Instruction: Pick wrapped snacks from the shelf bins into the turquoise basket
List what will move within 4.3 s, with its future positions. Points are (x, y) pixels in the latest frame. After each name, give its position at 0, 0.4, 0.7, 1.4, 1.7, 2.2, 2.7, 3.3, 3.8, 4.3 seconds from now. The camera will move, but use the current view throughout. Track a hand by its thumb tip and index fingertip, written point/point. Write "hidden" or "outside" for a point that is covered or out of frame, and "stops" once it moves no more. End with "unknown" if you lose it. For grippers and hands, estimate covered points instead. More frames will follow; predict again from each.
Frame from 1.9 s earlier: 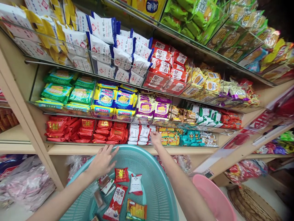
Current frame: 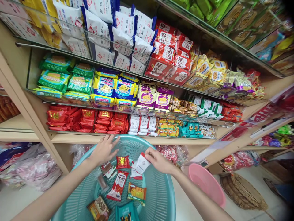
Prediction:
turquoise plastic basket: (117, 190) (117, 190) (116, 189) (115, 190) (115, 191) (115, 191) (114, 192) (113, 193) (115, 198) (114, 198)
small white snack packet with red edges: (142, 164) (133, 177) (129, 168) (135, 165) (134, 162) stops
right hand: (145, 156)/(146, 159) (134, 167)/(138, 168) (131, 160)/(134, 163) (139, 157)/(136, 157) (138, 156)/(135, 153) (136, 152)/(133, 152) (140, 151)/(137, 151) (181, 204)/(180, 192) (140, 211)/(137, 180) (136, 210)/(137, 185)

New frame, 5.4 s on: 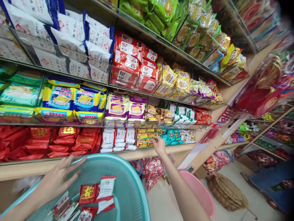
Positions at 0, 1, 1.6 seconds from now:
turquoise plastic basket: hidden (90, 195) (81, 213)
right hand: (152, 139)/(151, 138) (150, 134)/(148, 136) (159, 139)/(158, 142)

